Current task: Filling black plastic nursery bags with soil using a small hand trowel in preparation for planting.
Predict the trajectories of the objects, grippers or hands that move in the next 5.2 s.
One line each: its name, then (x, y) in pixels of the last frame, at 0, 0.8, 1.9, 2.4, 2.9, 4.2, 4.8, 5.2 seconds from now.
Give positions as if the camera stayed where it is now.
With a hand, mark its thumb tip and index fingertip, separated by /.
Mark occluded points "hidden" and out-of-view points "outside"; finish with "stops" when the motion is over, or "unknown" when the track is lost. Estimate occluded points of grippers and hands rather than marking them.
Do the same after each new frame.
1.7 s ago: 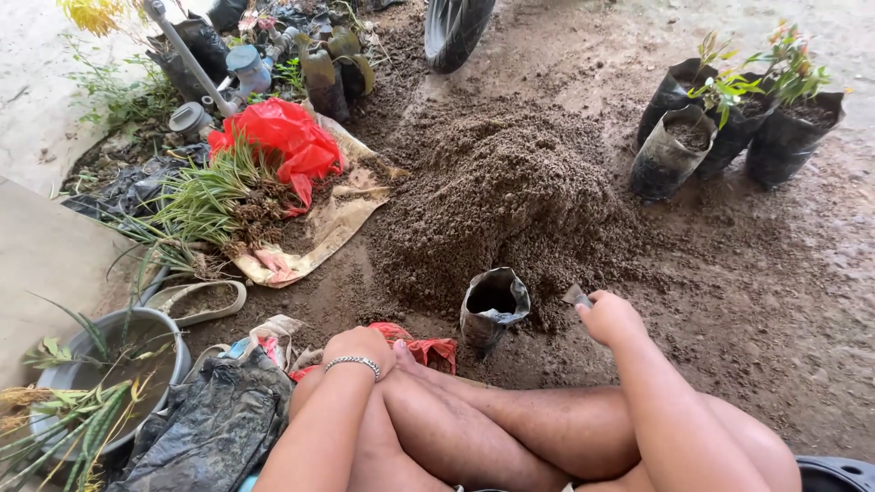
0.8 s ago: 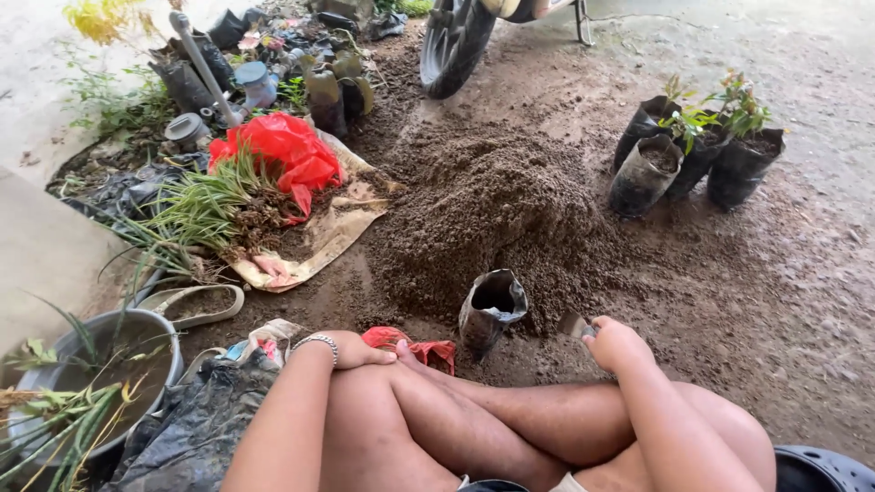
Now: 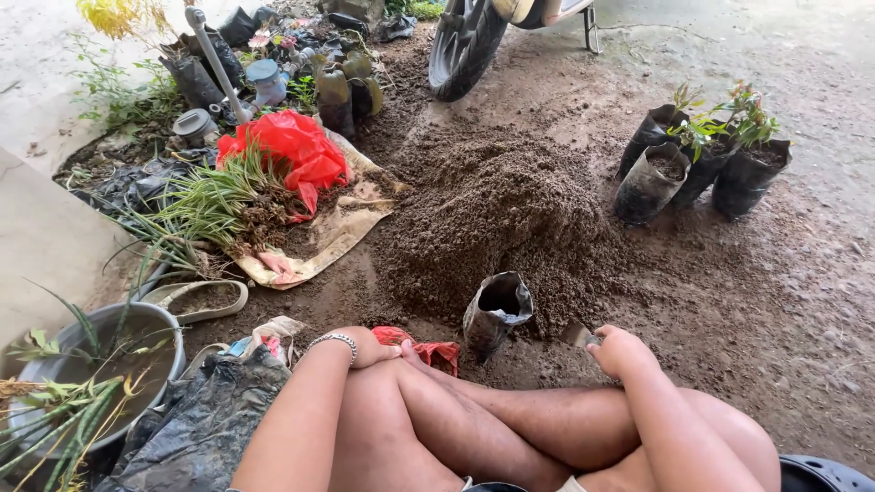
small hand trowel: (585, 338) (585, 333) (588, 302) (569, 283) (519, 296) (589, 309) (568, 289) (519, 298)
left hand: (400, 359)/(364, 358) (405, 363)/(371, 360) (490, 312)/(496, 304) (488, 325)/(497, 293) (489, 327)/(501, 281) stops
right hand: (590, 348)/(600, 337) (594, 339)/(600, 342) (592, 304)/(599, 309) (582, 284)/(576, 291) (527, 305)/(527, 301) (600, 309)/(600, 314) (582, 285)/(575, 293) (526, 302)/(522, 297)

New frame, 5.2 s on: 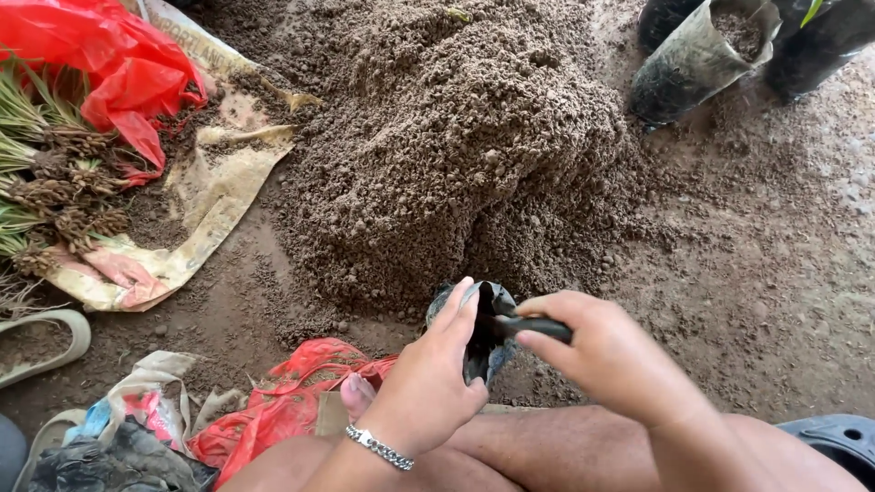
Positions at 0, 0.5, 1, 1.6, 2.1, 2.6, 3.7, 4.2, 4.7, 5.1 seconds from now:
small hand trowel: (517, 325) (512, 333) (687, 232) (610, 237) (607, 245) (583, 285) (504, 347) (681, 254) (599, 243) (624, 264)
right hand: (530, 340)/(520, 319) (508, 339)/(509, 333) (732, 222)/(718, 231) (620, 242)/(613, 250) (621, 250)/(607, 256) (615, 283)/(596, 301) (497, 360)/(491, 345) (691, 262)/(686, 257) (595, 243)/(594, 239) (650, 262)/(658, 259)

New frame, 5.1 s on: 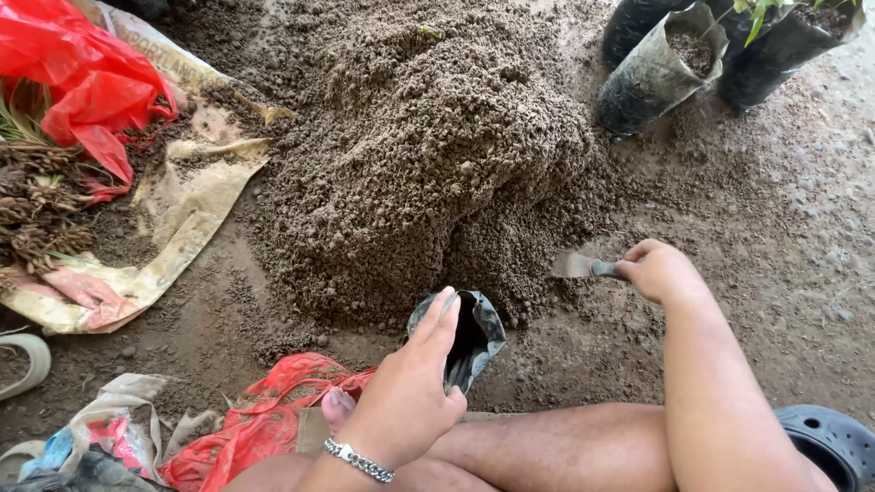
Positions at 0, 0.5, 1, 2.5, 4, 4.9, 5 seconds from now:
small hand trowel: (593, 268) (578, 264) (573, 265) (491, 334) (525, 331) (526, 277) (528, 276)
right hand: (617, 265)/(625, 262) (591, 266)/(597, 269) (589, 262)/(589, 266) (488, 347)/(487, 336) (530, 346)/(524, 335) (528, 288)/(530, 276) (530, 287)/(531, 272)

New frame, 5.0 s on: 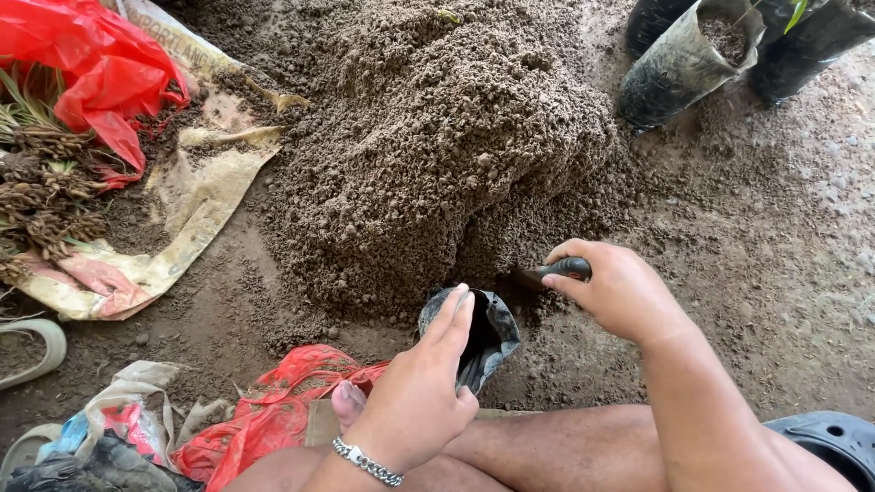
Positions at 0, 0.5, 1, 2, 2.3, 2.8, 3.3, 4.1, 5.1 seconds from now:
small hand trowel: (550, 272) (567, 295) (597, 263) (590, 260) (589, 256) (594, 265) (536, 328) (508, 363) (540, 365)
left hand: (456, 394)/(467, 296) (459, 394)/(469, 297) (460, 394)/(469, 299) (462, 395)/(473, 298) (469, 395)/(475, 300) (479, 381)/(478, 304) (468, 384)/(474, 299) (468, 384)/(472, 293) (471, 372)/(478, 298)
right hand: (552, 283)/(553, 267) (577, 306)/(572, 298) (613, 287)/(602, 267) (599, 270)/(602, 264) (596, 266)/(597, 260) (614, 279)/(607, 271) (562, 342)/(547, 327) (498, 374)/(498, 362) (538, 384)/(531, 374)

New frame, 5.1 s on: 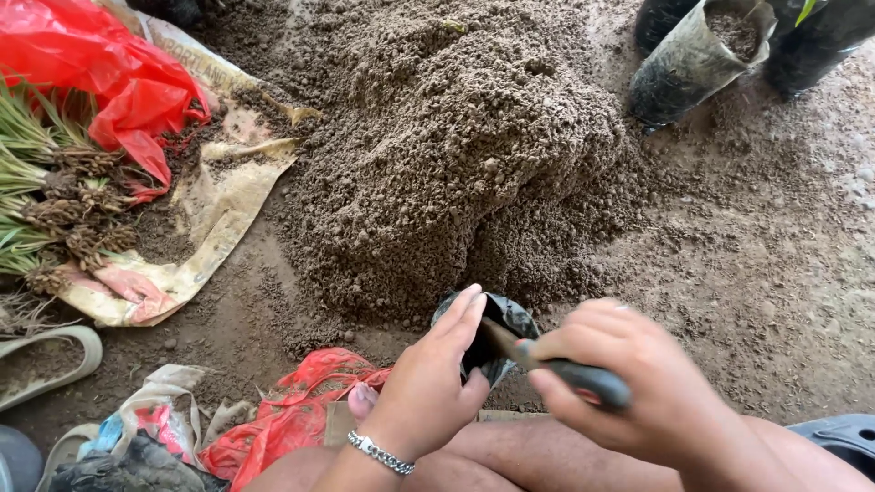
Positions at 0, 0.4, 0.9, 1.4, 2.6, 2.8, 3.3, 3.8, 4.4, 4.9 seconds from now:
small hand trowel: (541, 361) (579, 359) (606, 362) (604, 348) (613, 302) (660, 283) (617, 307) (617, 315) (539, 410) (529, 418)
black plastic nursery bag: (491, 338) (490, 335) (480, 352) (481, 347) (481, 380) (479, 383) (475, 402) (478, 383) (480, 399) (482, 401)
left hand: (477, 370)/(482, 298) (479, 340)/(469, 308) (425, 365)/(425, 378) (453, 349)/(439, 329) (441, 355)/(430, 355) (436, 360)/(425, 345) (433, 362)/(421, 375) (428, 393)/(455, 391) (436, 385)/(466, 331) (450, 395)/(464, 376)
right hand: (540, 379)/(533, 370) (524, 384)/(509, 360) (551, 391)/(550, 395) (529, 349)/(555, 347) (636, 310)/(640, 308) (677, 298)/(683, 297) (626, 310)/(624, 303) (637, 320)/(622, 314) (569, 426)/(559, 414) (526, 427)/(537, 419)

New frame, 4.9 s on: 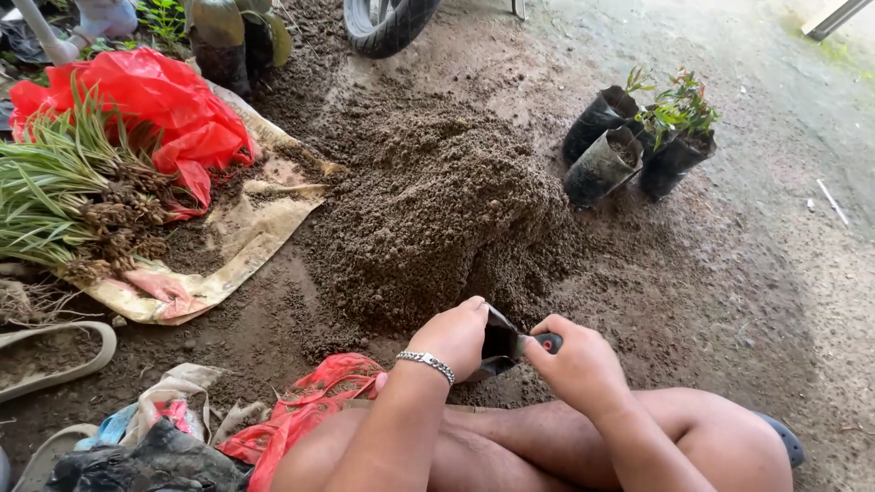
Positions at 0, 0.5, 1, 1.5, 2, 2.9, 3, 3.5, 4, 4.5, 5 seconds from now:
small hand trowel: (530, 344) (526, 337) (592, 299) (566, 307) (546, 320) (551, 294) (551, 291) (554, 323) (504, 344) (507, 344) (566, 307)
left hand: (472, 344)/(480, 331) (473, 345)/(483, 330) (469, 347)/(487, 333) (488, 377)/(482, 350) (488, 363)/(482, 359) (468, 339)/(481, 336) (463, 341)/(479, 336) (464, 334)/(474, 321) stops
right hand: (530, 347)/(535, 348) (528, 341)/(526, 339) (614, 304)/(608, 305) (582, 309)/(586, 311) (549, 321)/(550, 320) (563, 299)/(558, 297) (565, 296)/(559, 296) (576, 326)/(562, 324) (497, 353)/(495, 339) (504, 353)/(503, 348) (584, 302)/(576, 305)

